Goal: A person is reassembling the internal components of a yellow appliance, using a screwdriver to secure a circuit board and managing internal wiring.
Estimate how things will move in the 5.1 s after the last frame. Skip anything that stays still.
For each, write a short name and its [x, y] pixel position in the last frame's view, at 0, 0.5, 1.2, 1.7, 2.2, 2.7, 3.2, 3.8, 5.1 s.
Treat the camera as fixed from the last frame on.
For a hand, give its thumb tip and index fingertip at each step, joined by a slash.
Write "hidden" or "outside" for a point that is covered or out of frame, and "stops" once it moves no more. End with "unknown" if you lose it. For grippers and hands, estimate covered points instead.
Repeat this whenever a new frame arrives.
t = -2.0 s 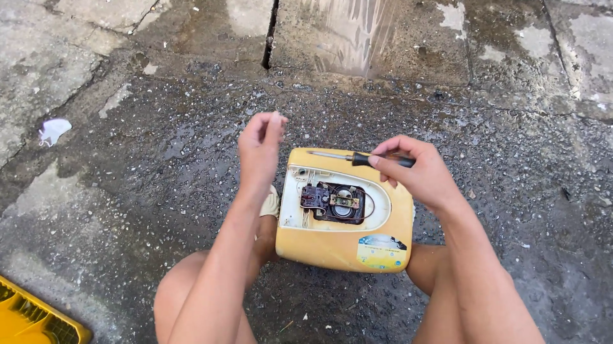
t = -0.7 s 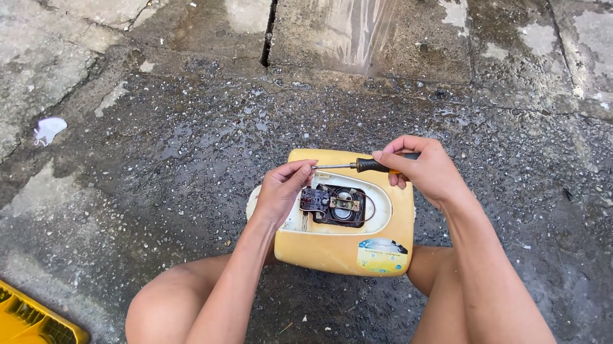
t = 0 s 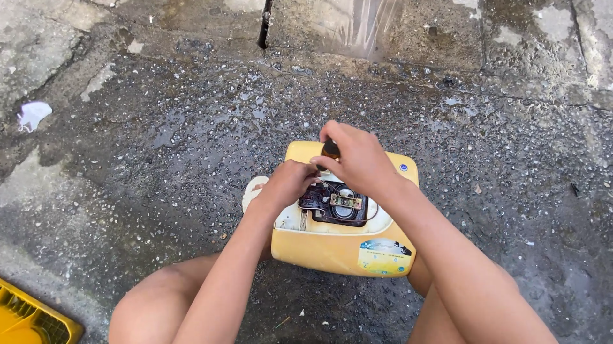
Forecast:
black and orange screwdriver: [329, 153] [313, 158] [303, 161] [312, 165] [317, 158] [325, 154] [335, 149] [341, 150] [359, 124]
left hand: [315, 179]/[314, 180] [310, 181]/[308, 179] [310, 177]/[309, 156] [309, 186]/[309, 177] [304, 181]/[307, 180] [309, 181]/[312, 178] [303, 181]/[305, 182] [307, 179]/[307, 181] [302, 147]/[308, 144]
right hand: [317, 160]/[325, 140] [305, 167]/[311, 152] [303, 175]/[315, 157] [315, 166]/[326, 159] [322, 159]/[333, 153] [331, 153]/[341, 146] [347, 144]/[352, 132] [353, 146]/[359, 136] [389, 116]/[385, 112]

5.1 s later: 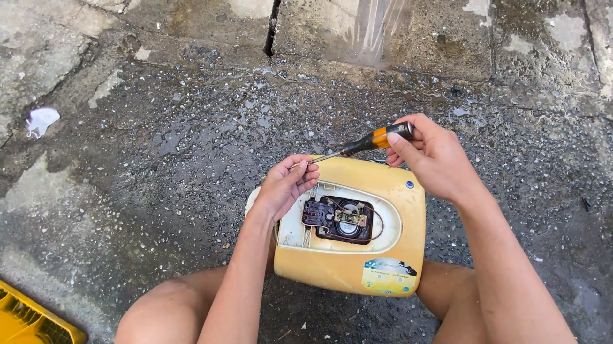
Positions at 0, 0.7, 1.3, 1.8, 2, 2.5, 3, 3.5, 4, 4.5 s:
black and orange screwdriver: [362, 144] [358, 155] [325, 167] [316, 173] [313, 177] hidden hidden hidden hidden hidden
small metal screw: [310, 162] [315, 180] hidden hidden hidden hidden hidden hidden hidden hidden
left hand: [304, 162]/[310, 159] [312, 185]/[316, 173] [312, 191]/[314, 194] [309, 193]/[312, 195] [302, 189]/[306, 190] [315, 193]/[317, 183] [312, 191]/[309, 172] [317, 199]/[309, 177] [315, 193]/[305, 173] [313, 195]/[307, 176]
right hand: [393, 138]/[389, 133] [385, 146]/[381, 138] [331, 171]/[337, 162] [320, 178]/[329, 169] [316, 183]/[327, 175] [311, 188]/[317, 172] [304, 180]/[319, 166] [300, 180]/[325, 173] [295, 192]/[319, 168] [310, 182]/[311, 174]

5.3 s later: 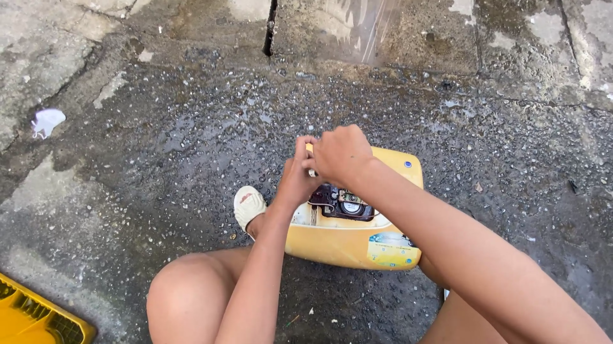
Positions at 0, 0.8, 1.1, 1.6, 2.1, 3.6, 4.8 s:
black and orange screwdriver: hidden hidden hidden [480, 187] [498, 287] [450, 150] [366, 133]
small metal screw: hidden hidden hidden hidden hidden [406, 153] [301, 153]
left hand: [322, 176]/[315, 151] [325, 179]/[319, 158] [317, 179]/[319, 157] [332, 196]/[320, 172] [359, 208]/[355, 191] [403, 151]/[411, 138] [295, 151]/[305, 146]
right hand: [311, 168]/[325, 149] [322, 172]/[328, 158] [314, 173]/[328, 158] [516, 212]/[518, 178] [484, 273]/[489, 280] [411, 161]/[423, 155] [380, 115]/[376, 118]

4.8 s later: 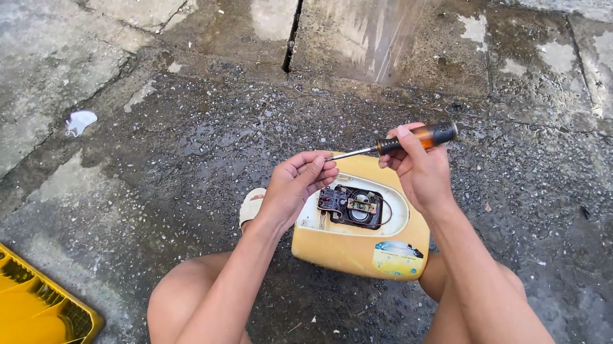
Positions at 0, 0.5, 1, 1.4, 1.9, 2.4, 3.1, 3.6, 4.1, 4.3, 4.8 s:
black and orange screwdriver: [388, 145] [386, 149] [344, 180] [330, 194] [328, 199] [318, 196] hidden hidden hidden hidden hidden
left hand: [321, 158]/[330, 155] [326, 170]/[326, 168] [333, 213]/[336, 210] [326, 215]/[327, 214] [331, 220]/[331, 205] [333, 213]/[330, 194] [333, 219]/[321, 201] [333, 217]/[327, 195] [329, 217]/[322, 191] stops
right hand: [402, 129]/[398, 132] [388, 141]/[427, 118] [340, 182]/[339, 158] [328, 198]/[323, 185] [320, 204]/[333, 190] [321, 206]/[332, 186] [318, 207]/[326, 195] [318, 201]/[331, 194] [319, 206]/[330, 191] [319, 208]/[329, 190] [328, 205]/[326, 193]

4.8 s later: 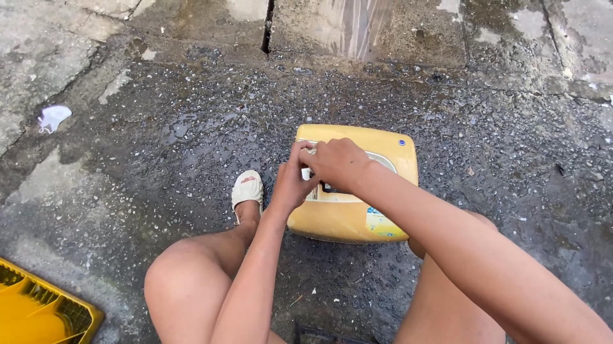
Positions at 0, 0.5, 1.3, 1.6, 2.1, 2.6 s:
left hand: [320, 179]/[314, 149] [312, 185]/[310, 152] [316, 177]/[314, 155] [321, 180]/[314, 156] [311, 186]/[311, 155] [300, 188]/[295, 174]
right hand: [318, 166]/[315, 157] [310, 166]/[329, 161] [309, 166]/[322, 157] [305, 169]/[324, 162] [313, 161]/[327, 159] [342, 147]/[359, 145]

